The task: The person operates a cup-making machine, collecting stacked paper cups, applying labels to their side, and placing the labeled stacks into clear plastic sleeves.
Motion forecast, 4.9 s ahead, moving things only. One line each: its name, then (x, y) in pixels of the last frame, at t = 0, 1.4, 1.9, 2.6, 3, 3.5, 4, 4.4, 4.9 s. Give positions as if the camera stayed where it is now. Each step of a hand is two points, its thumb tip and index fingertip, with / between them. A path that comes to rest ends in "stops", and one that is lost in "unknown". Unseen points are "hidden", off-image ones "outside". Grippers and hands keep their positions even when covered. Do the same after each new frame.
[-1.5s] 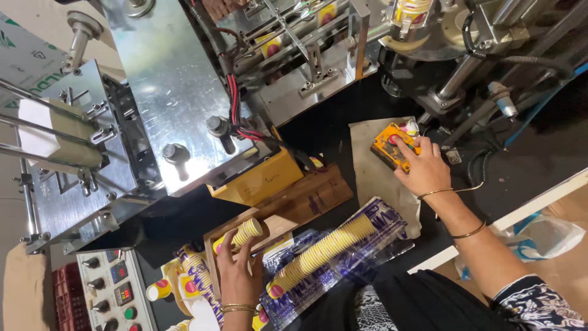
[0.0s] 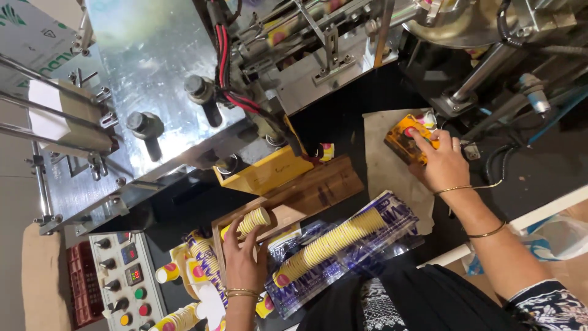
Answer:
left hand: (266, 242)/(260, 225) (269, 241)/(262, 222) (268, 244)/(262, 224) (265, 243)/(258, 225) (264, 244)/(256, 225) (265, 242)/(257, 227) (267, 245)/(260, 228) (268, 245)/(259, 228) (261, 256)/(256, 234)
right hand: (412, 170)/(409, 132) (417, 163)/(414, 128) (419, 160)/(416, 125) (421, 163)/(417, 126) (420, 159)/(418, 125) (422, 163)/(418, 126) (422, 159)/(420, 124) (423, 160)/(420, 123) (421, 154)/(430, 132)

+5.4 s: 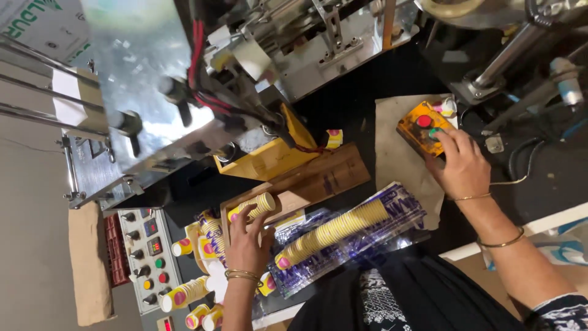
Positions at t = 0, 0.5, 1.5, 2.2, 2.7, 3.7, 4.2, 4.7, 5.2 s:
yellow and pink printed paper cup blanks: hidden hidden hidden (350, 186) (309, 203) (356, 203) (344, 209) (315, 204) (355, 220)
left hand: (271, 231)/(266, 211) (284, 239)/(279, 219) (274, 237)/(265, 218) (370, 199)/(351, 172) (314, 212)/(311, 200) (347, 214)/(355, 187) (327, 227)/(341, 198) (314, 224)/(322, 197) (334, 211)/(342, 195)
right hand: (429, 153)/(438, 134) (434, 158)/(431, 120) (269, 44)/(259, 29) (358, 181)/(352, 169) (273, 30)/(274, 31) (274, 60)/(262, 50) (248, 72)/(258, 68) (279, 49)/(275, 40) (389, 113)/(381, 108)

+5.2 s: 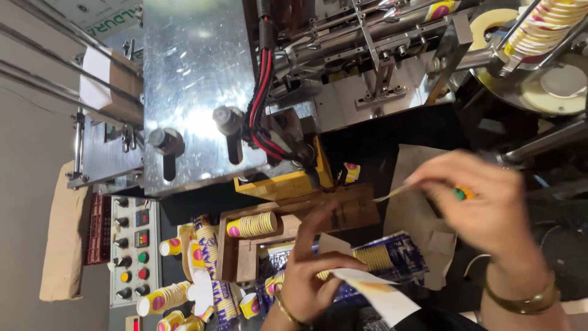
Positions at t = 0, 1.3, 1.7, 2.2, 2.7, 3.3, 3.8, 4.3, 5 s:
yellow and pink printed paper cup blanks: (367, 287) (289, 222) (352, 256) (355, 275) (365, 301) (295, 269) (236, 259) (259, 251) (242, 260)
left hand: (345, 270)/(358, 256) (290, 241)/(294, 228) (344, 266)/(349, 253) (334, 284)/(339, 273) (354, 304)/(330, 267) (286, 280)/(292, 277) (233, 267)/(237, 255) (253, 257)/(255, 244) (236, 266)/(238, 258)
right hand: (424, 183)/(417, 177) (351, 21)/(365, 35) (378, 258)/(349, 254) (406, 285)/(371, 267) (372, 304)/(357, 274) (324, 278)/(322, 252) (435, 217)/(460, 201) (434, 215)/(455, 196) (435, 213)/(448, 180)

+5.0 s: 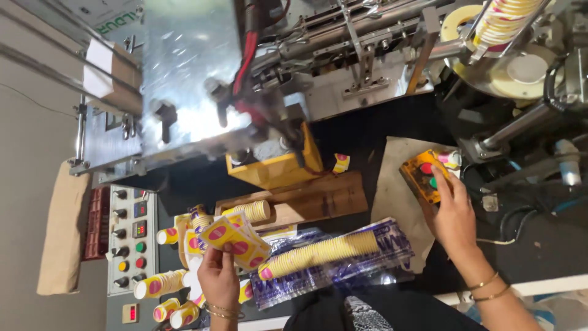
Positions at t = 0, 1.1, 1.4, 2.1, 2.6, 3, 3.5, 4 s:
yellow and pink printed paper cup blanks: (235, 240) (119, 267) (133, 251) (269, 277) (322, 309) (339, 310) (427, 299) (371, 279)
left hand: (228, 245)/(231, 239) (110, 271)/(117, 271) (124, 255)/(131, 252) (261, 269)/(252, 228) (277, 265)/(280, 249) (324, 294)/(325, 277) (321, 267)/(299, 287) (380, 318)/(379, 271)
right hand: (422, 201)/(435, 168) (412, 196)/(430, 195) (416, 195)/(429, 187) (277, 272)/(271, 255) (311, 290)/(309, 269) (326, 298)/(320, 278) (414, 282)/(400, 280) (359, 298)/(353, 275)

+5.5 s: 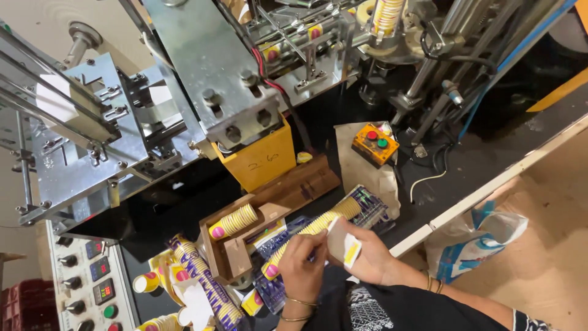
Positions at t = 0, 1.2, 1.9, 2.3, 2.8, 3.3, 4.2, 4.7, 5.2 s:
long stack of yellow paper cups: (314, 230) (314, 230) (314, 230) (314, 230) (314, 230) (314, 230) (314, 230) (303, 266) (310, 198)
yellow and pink printed paper cup blanks: (344, 245) (348, 252) (396, 254) (457, 243) hidden hidden hidden hidden hidden
left hand: (327, 242)/(323, 233) (362, 261)/(349, 243) (394, 250)/(397, 252) (460, 248)/(465, 230) (444, 314)/(436, 314) (463, 278)/(464, 271) (266, 277)/(268, 230) (279, 286)/(277, 266) (280, 214)/(284, 193)
right hand: (343, 221)/(328, 228) (347, 255)/(339, 207) (398, 265)/(388, 264) (465, 251)/(459, 243) (468, 246)/(474, 250) (523, 247)/(526, 240) (352, 244)/(355, 216) (336, 250)/(322, 229) (339, 198)/(334, 180)

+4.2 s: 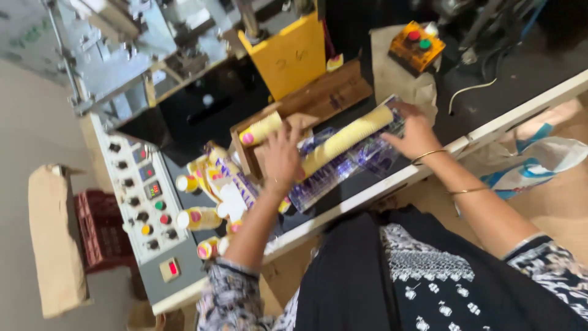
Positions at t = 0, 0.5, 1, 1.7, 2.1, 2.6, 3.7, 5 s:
long stack of yellow paper cups: (342, 141) (330, 146) (336, 95) (316, 96) (318, 94) (322, 87) (326, 91) (327, 86)
left hand: (296, 166)/(299, 121) (309, 167)/(309, 146) (311, 110)/(315, 89) (300, 130)/(282, 101) (305, 135)/(289, 98) (313, 135)/(297, 95) (326, 151)/(311, 115) (332, 144)/(319, 115)
right hand: (383, 136)/(390, 105) (367, 140)/(355, 117) (374, 89)/(371, 69) (360, 89)/(363, 52) (397, 82)/(406, 47) (409, 87)/(410, 59) (367, 84)/(362, 54) (427, 55)/(430, 26)

